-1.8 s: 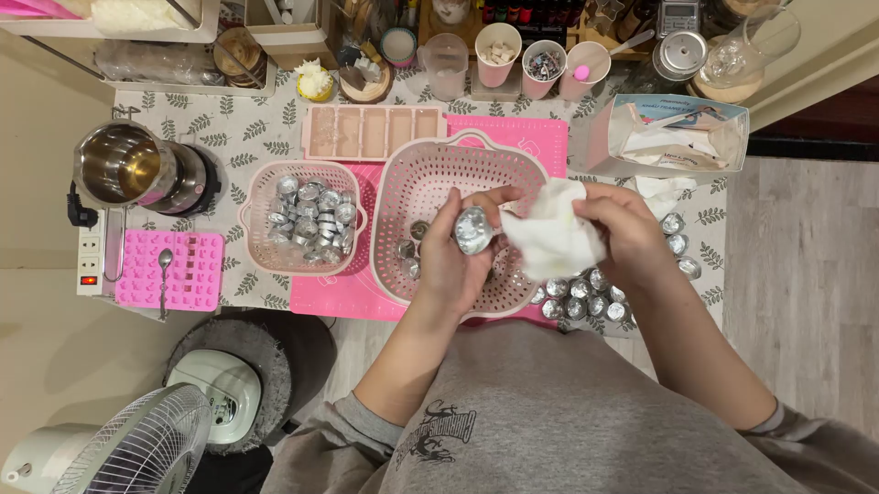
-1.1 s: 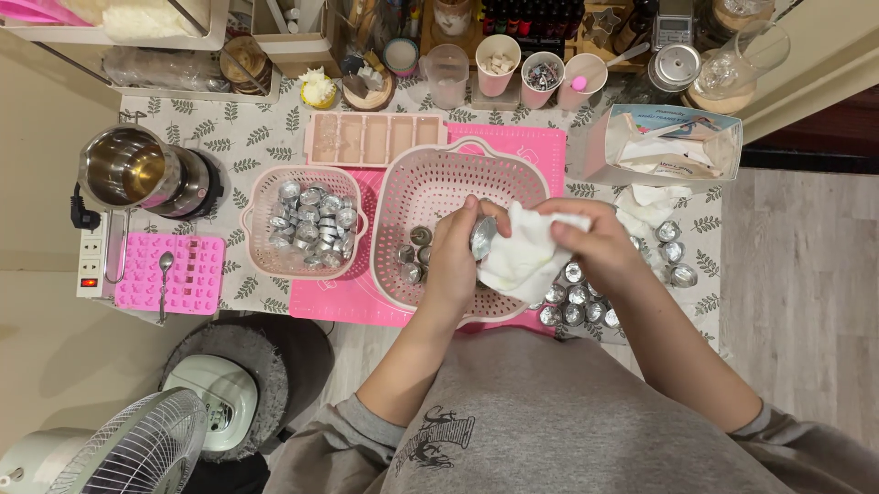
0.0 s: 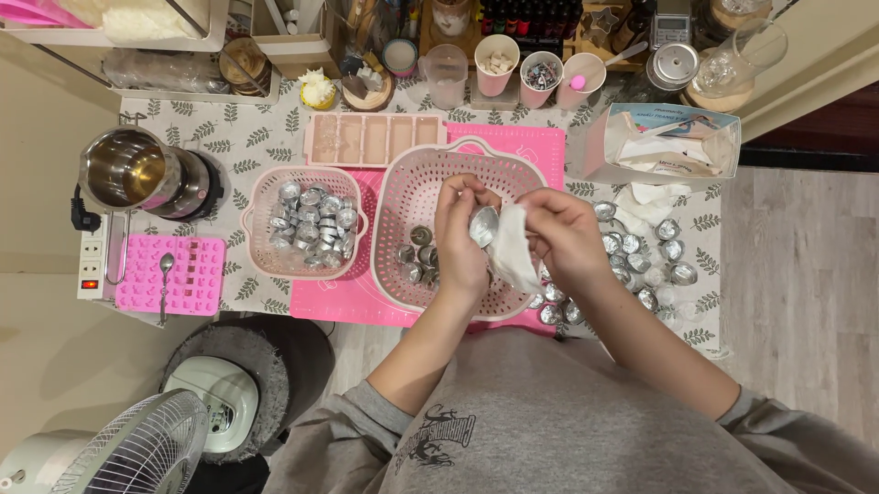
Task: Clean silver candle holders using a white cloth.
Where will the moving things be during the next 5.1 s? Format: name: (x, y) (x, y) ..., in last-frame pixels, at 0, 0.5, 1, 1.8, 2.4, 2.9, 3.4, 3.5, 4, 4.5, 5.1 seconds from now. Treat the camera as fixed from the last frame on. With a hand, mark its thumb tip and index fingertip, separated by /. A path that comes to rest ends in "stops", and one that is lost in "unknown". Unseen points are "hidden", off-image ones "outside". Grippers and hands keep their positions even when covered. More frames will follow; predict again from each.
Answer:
silver tealight candle holder: (483, 226) (482, 224) (486, 234) (504, 228) (510, 214) (516, 202) (508, 190) (507, 192) hidden hidden (498, 179)
white cloth: (514, 248) (515, 264) (525, 244) (517, 260) (526, 264) (534, 218) (518, 234) (516, 237) (528, 207) (527, 201) (504, 213)
left hand: (465, 192)/(478, 188) (458, 192)/(474, 189) (466, 199)/(481, 196) (488, 201)/(506, 195) (521, 224)/(506, 219) (513, 213)/(496, 209) (510, 198)/(505, 179) (509, 200)/(503, 182) (509, 187)/(504, 181) (496, 196)/(496, 186) (491, 187)/(490, 167)
right hand: (530, 211)/(521, 207) (529, 222)/(509, 227) (552, 196)/(540, 198) (516, 230)/(510, 227) (518, 231)/(516, 228) (532, 203)/(534, 190) (517, 201)/(514, 206) (515, 205)/(516, 213) (534, 184)/(536, 190) (521, 197)/(529, 195) (504, 191)/(510, 197)

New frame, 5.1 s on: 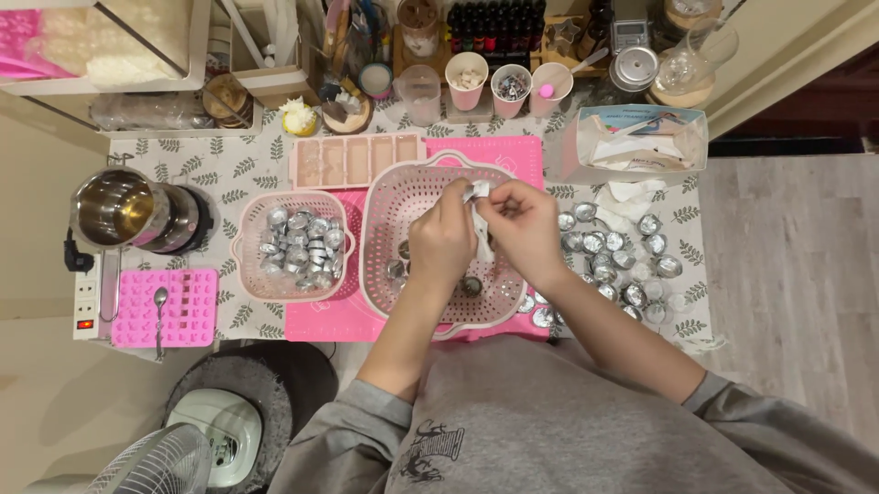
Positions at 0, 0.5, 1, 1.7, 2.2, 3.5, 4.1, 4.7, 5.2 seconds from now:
silver tealight candle holder: (472, 192) (473, 198) (474, 204) (479, 203) (475, 189) (470, 192) (483, 207) (486, 233) (482, 226)
white cloth: (482, 224) (494, 198) (495, 227) (494, 210) (485, 220) (492, 177) (501, 235) (505, 233) (507, 220)
left hand: (466, 200)/(463, 181) (477, 203)/(471, 194) (471, 203)/(465, 184) (475, 211)/(473, 190) (473, 197)/(466, 183) (467, 197)/(467, 182) (441, 204)/(454, 185) (490, 249)/(495, 202) (494, 245)/(485, 193)
right hand: (480, 203)/(487, 208) (495, 200)/(501, 198) (495, 204)/(499, 205) (496, 208)/(499, 203) (487, 198)/(485, 204) (488, 197)/(496, 200) (503, 210)/(510, 219) (510, 224)/(515, 224) (506, 241)/(516, 219)

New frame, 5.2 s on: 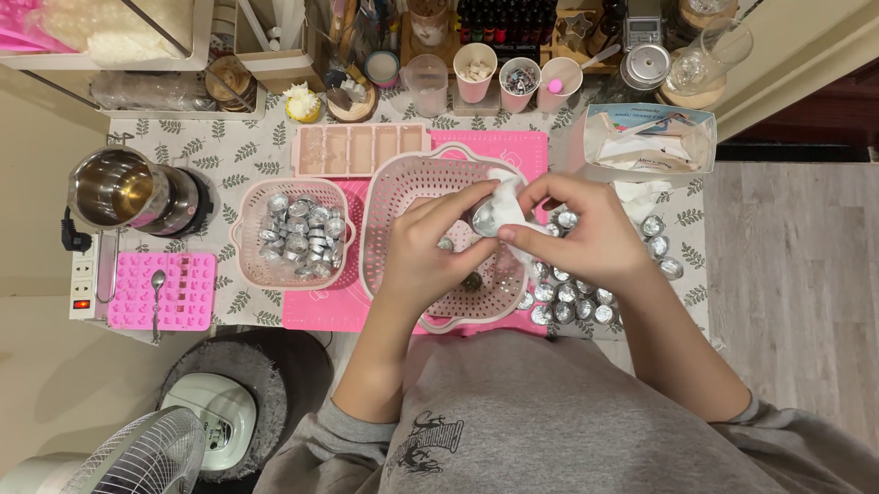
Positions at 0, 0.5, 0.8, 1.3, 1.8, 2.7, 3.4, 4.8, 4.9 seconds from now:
silver tealight candle holder: (486, 218) (479, 229) (489, 243) (476, 238) (484, 236) (485, 218) (470, 213) (466, 226) (464, 225)
white cloth: (511, 213) (575, 226) (545, 236) (529, 222) (493, 219) (498, 232) (558, 214) (472, 220) (465, 224)
left hand: (497, 238)/(490, 184) (499, 255)/(483, 201) (516, 271)/(512, 221) (518, 254)/(498, 229) (509, 256)/(494, 231) (479, 226)/(483, 204) (494, 224)/(478, 193) (492, 230)/(476, 199) (486, 224)/(472, 198)
right hand: (509, 234)/(520, 212) (576, 213)/(576, 207) (530, 248)/(539, 230) (550, 233)/(537, 216) (526, 255)/(502, 221) (517, 245)/(482, 225) (559, 203)/(514, 197) (486, 239)/(469, 218) (484, 243)/(465, 220)

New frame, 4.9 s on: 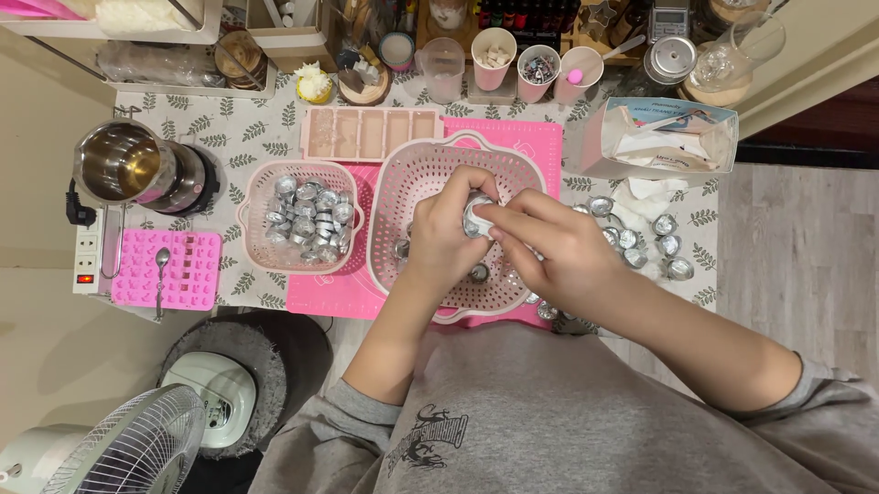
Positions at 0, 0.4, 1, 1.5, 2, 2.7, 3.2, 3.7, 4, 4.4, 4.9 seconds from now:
silver tealight candle holder: (477, 217) (489, 220) (485, 212) (476, 221) (462, 218) (462, 217) (484, 228) (494, 230) (501, 233) (503, 237) (497, 232)
white cloth: (479, 215) (488, 228) (533, 252) (563, 222) (544, 226) (541, 224) (572, 222) (532, 235) (520, 233) (520, 260) (527, 247)
left hand: (499, 217)/(487, 189) (500, 222)/(497, 190) (501, 211)/(490, 191) (514, 225)/(497, 201) (508, 221)/(485, 204) (509, 224)/(486, 210) (523, 226)/(511, 192) (512, 229)/(508, 204) (511, 239)/(510, 208) (499, 242)/(511, 220) (513, 243)/(511, 213)
right hand: (497, 236)/(479, 212) (505, 241)/(485, 228) (519, 234)/(500, 240) (546, 212)/(538, 200) (542, 216)/(529, 199) (546, 210)/(532, 202) (583, 212)/(569, 208) (527, 243)/(541, 234) (544, 247)/(523, 217) (530, 247)/(523, 238) (525, 245)/(512, 255)

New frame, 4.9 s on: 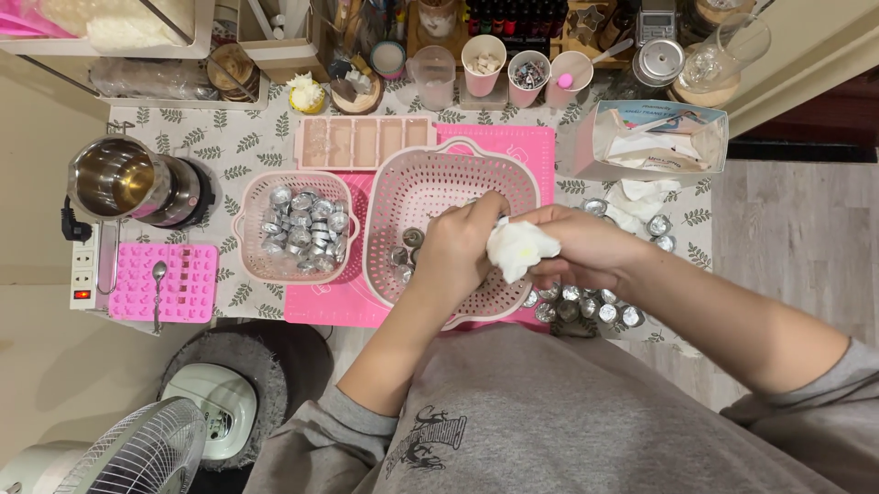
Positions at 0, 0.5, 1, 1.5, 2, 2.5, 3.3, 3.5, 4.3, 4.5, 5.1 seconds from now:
white cloth: (518, 248) (504, 251) (495, 258) (505, 259) (513, 271) (507, 267) (509, 273) (517, 284) (535, 255) (580, 218) (571, 246)
left hand: (504, 245)/(500, 215) (515, 231)/(496, 206) (516, 238)/(496, 218) (527, 242)/(511, 217) (526, 257)/(519, 236) (523, 241)/(511, 221) (522, 247)/(513, 217) (538, 257)/(518, 228) (525, 243)/(514, 217) (520, 235)/(500, 201) (512, 258)/(516, 211)
right hand: (516, 247)/(504, 257) (511, 243)/(515, 243) (507, 255)/(500, 252) (533, 263)/(509, 233) (545, 279)/(522, 252) (536, 276)/(538, 274) (536, 282)/(547, 286) (525, 288)/(508, 292) (536, 261)/(519, 277) (578, 211)/(552, 226) (592, 233)/(577, 216)

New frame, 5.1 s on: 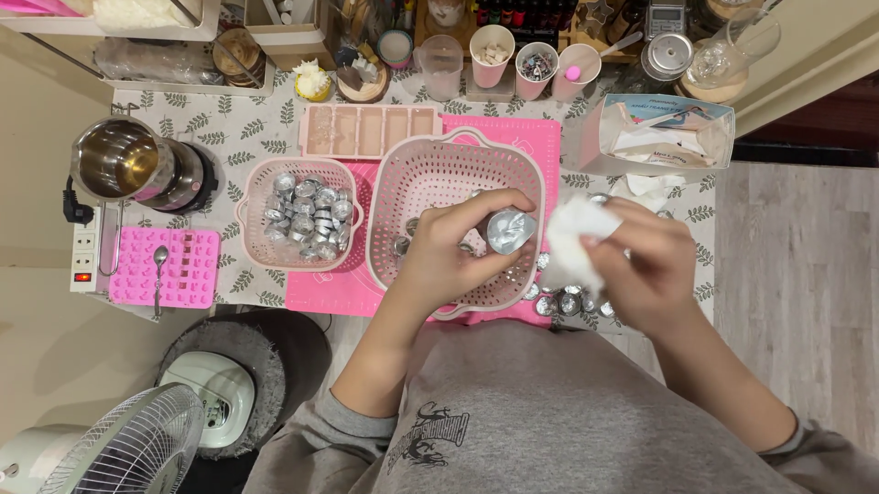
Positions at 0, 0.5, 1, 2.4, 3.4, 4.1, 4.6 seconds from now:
silver tealight candle holder: (510, 231) (495, 244) (503, 243) hidden (493, 204) (497, 227) (494, 227)
white cloth: (577, 243) (513, 278) (529, 272) (521, 268) (574, 195) (528, 216) (519, 223)
left hand: (518, 253)/(523, 205) (510, 247)/(513, 218) (513, 234)/(510, 212) (503, 223)/(506, 220) (487, 214)/(480, 216) (486, 211)/(493, 214) (483, 211)/(496, 208)
right hand: (599, 230)/(584, 213) (525, 262)/(528, 269) (534, 250)/(511, 258) (521, 252)/(517, 263) (598, 188)/(578, 175) (522, 222)/(532, 192) (518, 215)/(504, 200)

